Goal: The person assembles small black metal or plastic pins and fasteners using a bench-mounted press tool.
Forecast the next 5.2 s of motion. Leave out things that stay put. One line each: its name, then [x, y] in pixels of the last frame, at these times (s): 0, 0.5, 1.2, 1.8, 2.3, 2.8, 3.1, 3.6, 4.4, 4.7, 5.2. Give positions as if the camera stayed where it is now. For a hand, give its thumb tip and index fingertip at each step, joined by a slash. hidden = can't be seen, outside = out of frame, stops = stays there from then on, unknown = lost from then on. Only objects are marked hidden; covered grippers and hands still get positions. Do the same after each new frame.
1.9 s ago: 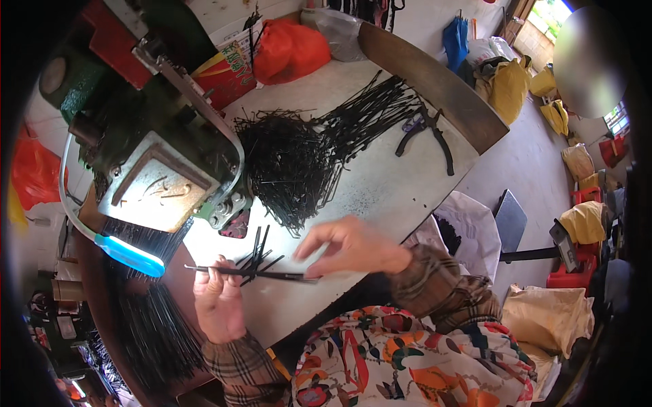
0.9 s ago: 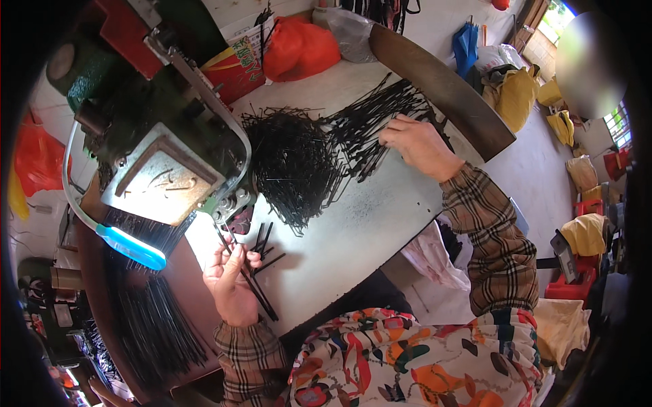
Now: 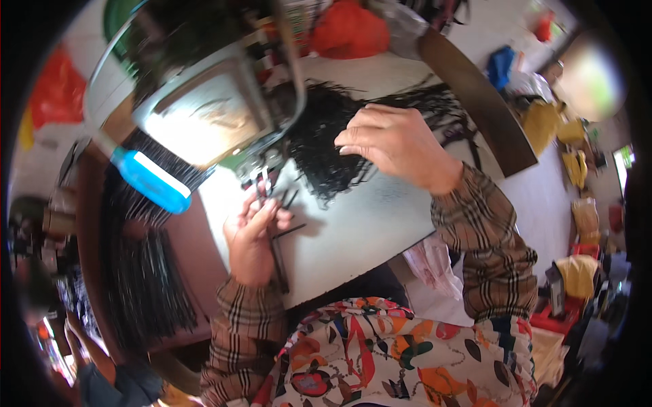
black hinged umbrella rib: [273, 236] [271, 232] [274, 230] [270, 209] [269, 210] [265, 228] [264, 225] [269, 213] [263, 216] [265, 214] [260, 218]
thin black rod with tip: hidden [318, 232] [308, 233] [305, 219] [304, 222] [300, 224] [287, 233] [286, 220] [288, 221] [281, 222] [291, 222]
left hand: [270, 204]/[268, 187] [269, 201]/[261, 180] [271, 200]/[267, 176] [270, 180]/[269, 164] [267, 186]/[270, 170] [274, 240]/[278, 233] [272, 240]/[277, 235] [276, 228]/[280, 219] [271, 227]/[280, 222] [272, 226]/[278, 221] [263, 231]/[269, 227]
right hand: [349, 156]/[344, 145] [271, 186]/[268, 189] [272, 182]/[273, 183] [268, 159]/[267, 168] [269, 159]/[269, 172] [262, 158]/[275, 170] [263, 170]/[264, 174] [268, 162]/[264, 165] [265, 162]/[269, 170] stops

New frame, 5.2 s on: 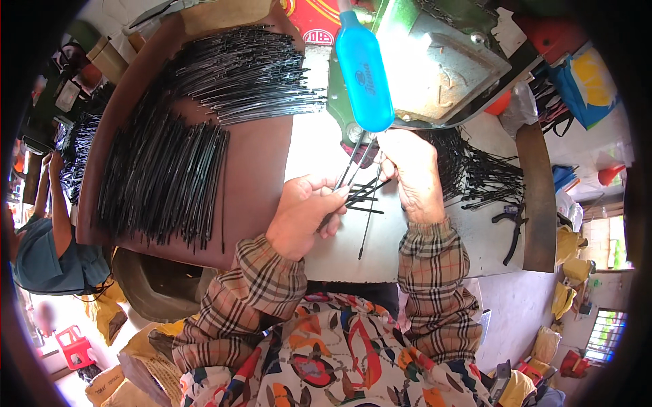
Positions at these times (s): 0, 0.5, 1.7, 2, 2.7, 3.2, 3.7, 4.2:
left hand: [344, 192]/[345, 192] [333, 202]/[336, 202] [351, 190]/[352, 187] [354, 192]/[355, 191] [350, 185]/[349, 191] [356, 187]/[349, 202] [347, 184]/[346, 196] [359, 180]/[358, 183]

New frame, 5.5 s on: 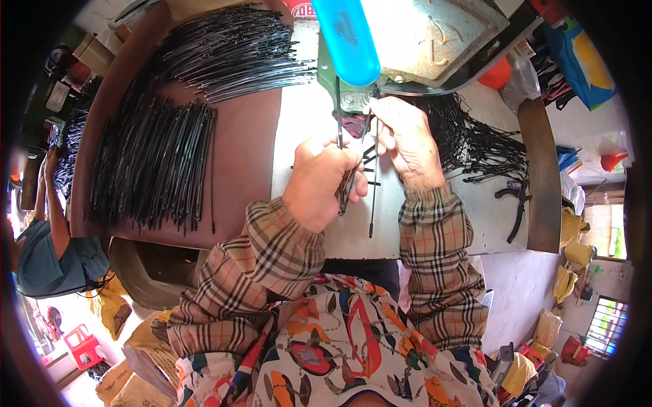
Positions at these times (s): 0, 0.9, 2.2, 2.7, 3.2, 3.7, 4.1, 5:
black hinged umbrella rib: [341, 151] [214, 152] hidden hidden hidden hidden hidden hidden
short black metal strut: hidden hidden [312, 161] [360, 141] [340, 135] [340, 133] [344, 127] [355, 105]
small black hooked wire: hidden hidden [429, 127] [393, 151] [371, 144] [373, 132] [377, 128] [382, 104]
left hand: [358, 156]/[354, 147] [214, 174]/[208, 151] [313, 171]/[323, 166] [363, 140]/[364, 137] [345, 136]/[344, 129] [343, 134]/[342, 127] [344, 133]/[349, 123] [355, 109]/[362, 98]
right hand: [377, 102]/[373, 116] [369, 185]/[375, 177] [425, 125]/[432, 124] [391, 147]/[401, 148] [375, 146]/[373, 143] [377, 137]/[373, 126] [374, 130]/[371, 129] [383, 111]/[379, 110]

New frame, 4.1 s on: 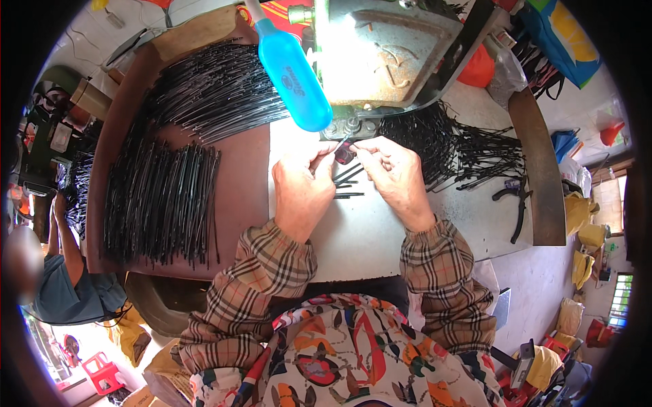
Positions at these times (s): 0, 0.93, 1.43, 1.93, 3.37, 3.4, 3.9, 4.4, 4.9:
short black metal strut: [330, 155] [336, 132] [345, 130] [344, 151] [371, 195] [372, 194] [368, 188] [373, 166] [367, 166]
long black channel rib: hidden hidden hidden hidden hidden hidden hidden [309, 151] [330, 164]
small black hooked wire: [362, 151] [363, 126] [367, 129] [355, 152] hidden hidden hidden hidden hidden
left hand: [330, 160]/[334, 149] [337, 136]/[343, 124] [333, 140]/[341, 128] [344, 143]/[340, 150] [211, 169]/[207, 150] [222, 159]/[222, 145] [270, 130]/[272, 129] [320, 147]/[323, 125] [333, 164]/[335, 148]
right hand: [359, 153]/[357, 152] [365, 132]/[362, 132] [368, 135]/[365, 135] [362, 156]/[363, 147] [364, 185]/[359, 180] [365, 184]/[359, 179] [359, 176]/[353, 174] [358, 152]/[350, 148] [357, 152]/[347, 145]

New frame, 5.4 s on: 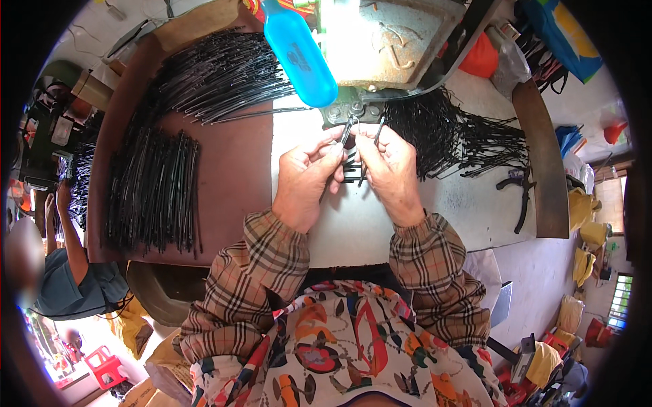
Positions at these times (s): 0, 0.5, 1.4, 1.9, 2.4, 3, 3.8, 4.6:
short black metal strut: [372, 151] [376, 135] [377, 135] [378, 137] [378, 132] [383, 125] [391, 114] [397, 110]
long black channel rib: [336, 153] [340, 136] [343, 132] hidden hidden [343, 127] [351, 110] [359, 107]
left hand: [341, 151]/[343, 134] [345, 135]/[348, 120] [347, 136]/[351, 118] [350, 152]/[350, 129] [340, 136]/[355, 120] [320, 139]/[322, 145] [340, 111]/[339, 105] [343, 107]/[338, 112]
right hand: [361, 138]/[352, 134] [364, 119]/[357, 116] [365, 121]/[358, 120] [368, 121]/[362, 127] [369, 123]/[365, 131] [384, 115]/[382, 118] [393, 105]/[387, 105] [396, 102]/[392, 101]

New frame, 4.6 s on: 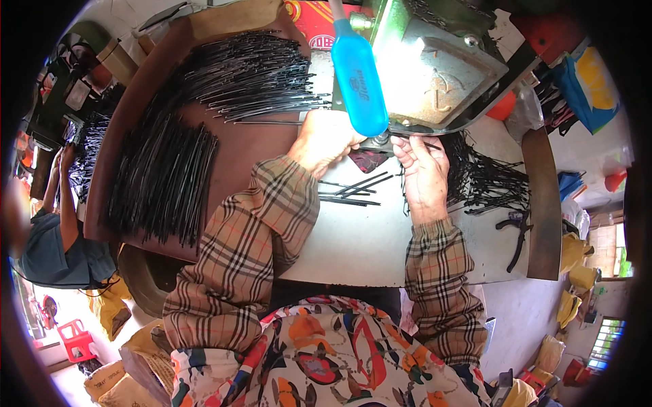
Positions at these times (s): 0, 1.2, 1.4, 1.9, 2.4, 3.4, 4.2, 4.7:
short black metal strut: [416, 140] [339, 216] hidden hidden hidden hidden hidden hidden
long black channel rib: [382, 132] [327, 200] [327, 190] [323, 190] [316, 205] [341, 202] [346, 197] [355, 191]
left hand: [367, 130]/[362, 134] [289, 170]/[298, 171] [319, 144]/[331, 151] [323, 161]/[327, 136] [321, 176]/[326, 151] [360, 182]/[360, 162] [366, 173]/[370, 150] [377, 165]/[378, 140]
right hand: [417, 134]/[412, 132] [407, 219]/[418, 193] outside [484, 406]/[513, 404] [436, 242]/[443, 233] [462, 197]/[463, 189] [374, 158]/[371, 156] [384, 145]/[377, 147]

